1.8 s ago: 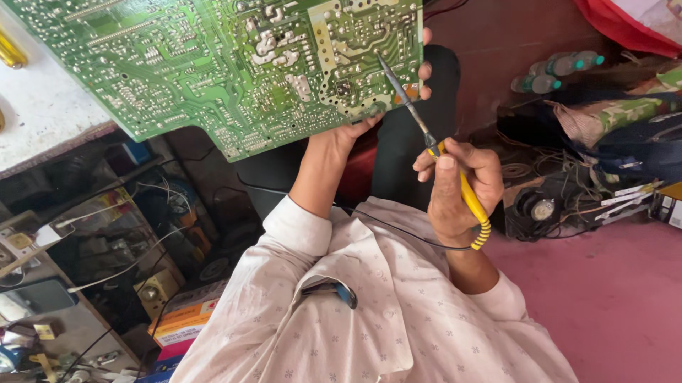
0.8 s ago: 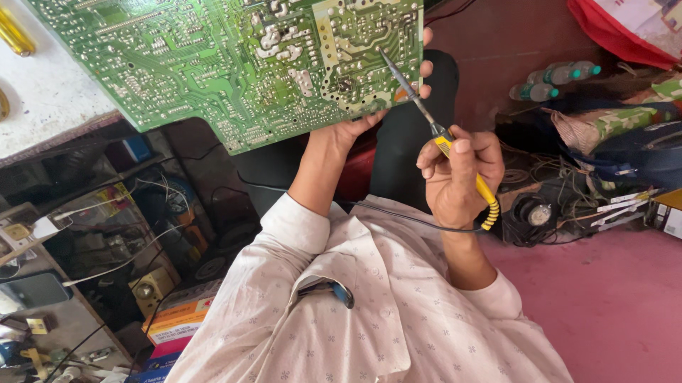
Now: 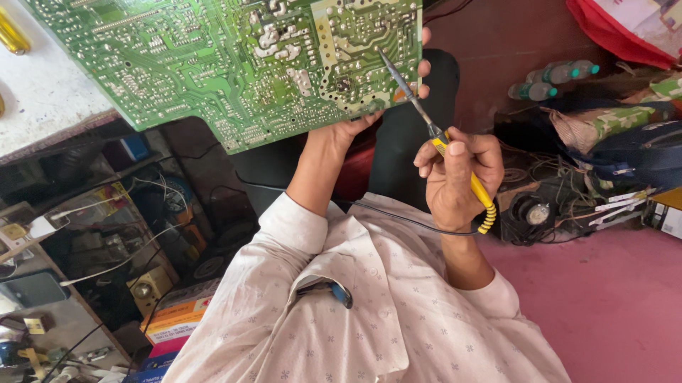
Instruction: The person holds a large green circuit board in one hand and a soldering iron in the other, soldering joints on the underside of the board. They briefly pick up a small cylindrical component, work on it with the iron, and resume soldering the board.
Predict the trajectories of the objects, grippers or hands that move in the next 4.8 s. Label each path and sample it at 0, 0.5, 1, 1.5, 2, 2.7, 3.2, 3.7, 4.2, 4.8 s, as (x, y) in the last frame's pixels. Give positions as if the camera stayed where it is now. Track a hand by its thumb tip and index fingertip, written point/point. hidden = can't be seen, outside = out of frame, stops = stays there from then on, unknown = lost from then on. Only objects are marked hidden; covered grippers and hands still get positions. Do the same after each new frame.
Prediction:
large green circuit board: (232, 48) (227, 45) (232, 54) (281, 66) (313, 59) (311, 63) (312, 60) stops
yellow-handled soldering iron: (437, 135) (442, 140) (444, 142) (447, 131) (459, 113) (466, 104) (474, 94) (472, 102) (465, 111) (459, 110)
left hand: (341, 27)/(411, 21) (336, 29)/(399, 17) (353, 48)/(400, 45) (331, 49)/(372, 35) (339, 44)/(377, 28) (330, 40)/(373, 22) (333, 41)/(372, 22) (341, 47)/(376, 32) (354, 45)/(374, 37) (345, 44)/(373, 35)
right hand: (460, 146)/(455, 137) (467, 154)/(463, 142) (466, 153)/(461, 143) (466, 140)/(463, 132) (479, 123)/(475, 114) (484, 113)/(483, 102) (498, 96)/(490, 91) (488, 111)/(489, 99) (486, 121)/(483, 110) (472, 123)/(472, 111)

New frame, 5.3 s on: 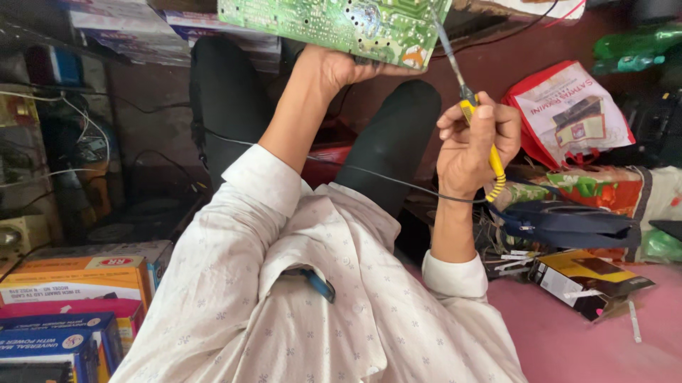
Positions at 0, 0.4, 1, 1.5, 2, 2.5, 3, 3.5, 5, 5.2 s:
large green circuit board: (325, 21) (325, 15) (324, 11) (319, 13) (316, 14) (307, 17) (305, 14) (298, 12) (313, 28) (305, 19)
yellow-handled soldering iron: (468, 99) (457, 93) (462, 90) (448, 98) (447, 104) (442, 111) (439, 115) (430, 121) (429, 114) (430, 111)
left hand: outside/(396, 2) outside/(403, 5) outside/(400, 4) (368, 8)/(398, 10) (362, 14)/(393, 15) (358, 25)/(392, 30) (356, 26)/(389, 30) (350, 25)/(387, 38) outside/(353, 16) (324, 7)/(354, 15)
right hand: (488, 109)/(482, 105) (478, 103)/(471, 96) (486, 99)/(477, 96) (459, 114)/(461, 103) (464, 116)/(459, 108) (461, 125)/(454, 117) (459, 127)/(452, 121) (450, 134)/(445, 127) (446, 122)/(436, 120) (450, 118)/(438, 117)

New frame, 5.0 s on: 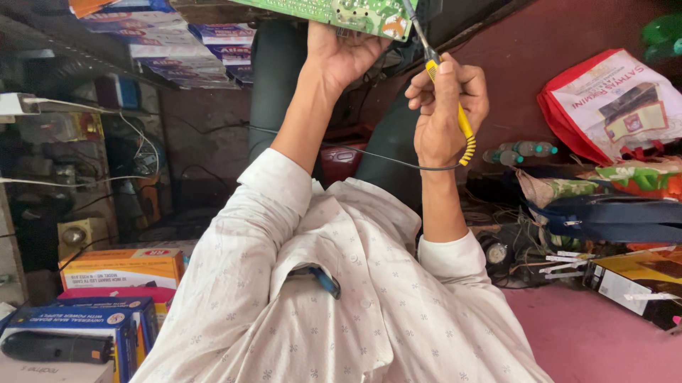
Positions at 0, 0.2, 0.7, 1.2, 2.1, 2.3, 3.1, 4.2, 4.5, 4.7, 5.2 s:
large green circuit board: (325, 10) (319, 6) (307, 1) (310, 9) (311, 12) (312, 11) stops
yellow-handled soldering iron: (433, 62) (434, 60) (428, 66) (429, 76) stops
left hand: outside outside outside (352, 16)/(378, 18) (357, 17)/(378, 18) (355, 16)/(378, 16) (357, 13)/(386, 14) (354, 2)/(386, 5) (350, 7)/(383, 9) stops
right hand: (450, 66)/(441, 68) (454, 63)/(443, 67) (443, 75)/(440, 72) (444, 88)/(443, 81) (443, 91)/(443, 85) (439, 92)/(440, 84) (449, 87)/(446, 84) (444, 87)/(442, 86) (449, 89)/(445, 86) (447, 90)/(444, 87) (444, 91)/(445, 85)

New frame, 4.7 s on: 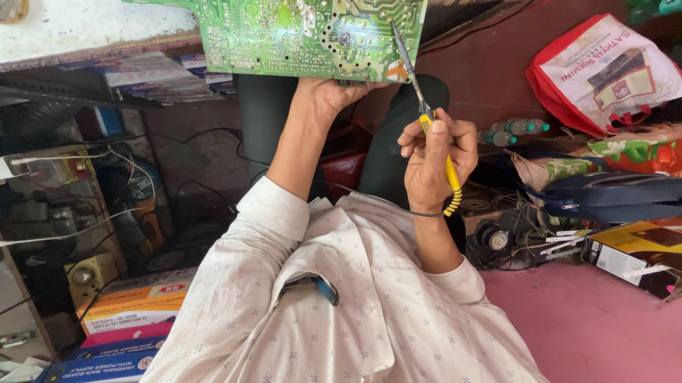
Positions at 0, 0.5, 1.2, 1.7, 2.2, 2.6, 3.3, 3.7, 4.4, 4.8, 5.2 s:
yellow-handled soldering iron: (425, 114) (425, 114) (425, 114) (424, 108) (410, 112) (406, 113) (410, 111) (423, 105) (421, 107) (426, 103) (426, 104)
left hand: (332, 28)/(366, 27) (334, 29)/(365, 27) (334, 28)/(366, 27) (334, 28)/(367, 26) (331, 32)/(367, 30) (336, 24)/(379, 25) (339, 20)/(381, 18) (342, 17)/(391, 19) (345, 8)/(400, 9) stops
right hand: (441, 126)/(438, 120) (438, 128)/(438, 119) (437, 128)/(438, 118) (439, 121)/(438, 113) (416, 127)/(420, 119) (406, 128)/(414, 121) (418, 123)/(421, 117) (444, 112)/(435, 115) (440, 115)/(435, 115) (448, 109)/(437, 114) (450, 109)/(437, 113)

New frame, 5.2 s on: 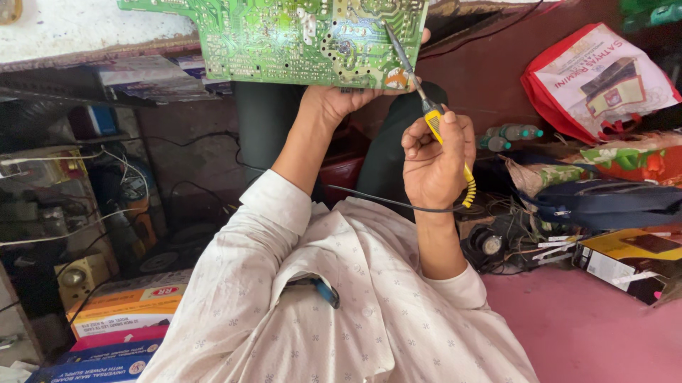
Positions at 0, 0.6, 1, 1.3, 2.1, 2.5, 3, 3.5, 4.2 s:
yellow-handled soldering iron: (430, 111) (426, 113) (425, 112) (422, 113) (418, 117) stops
right hand: (454, 117)/(441, 120) (449, 119)/(436, 120) (446, 120)/(435, 120) (443, 123)/(434, 120) (434, 131)/(431, 126) (433, 129)/(429, 125) (442, 124)/(431, 126) (439, 129)/(431, 128) (436, 129)/(430, 126)

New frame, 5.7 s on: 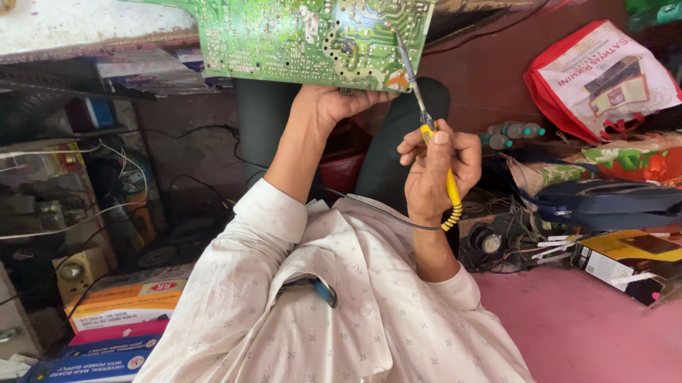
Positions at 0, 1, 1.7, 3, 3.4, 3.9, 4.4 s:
left hand: (349, 42)/(377, 46) (348, 36)/(388, 41) (345, 40)/(380, 45) (342, 41)/(372, 42) (343, 38)/(374, 39) (341, 35)/(374, 37) (338, 34)/(372, 38)

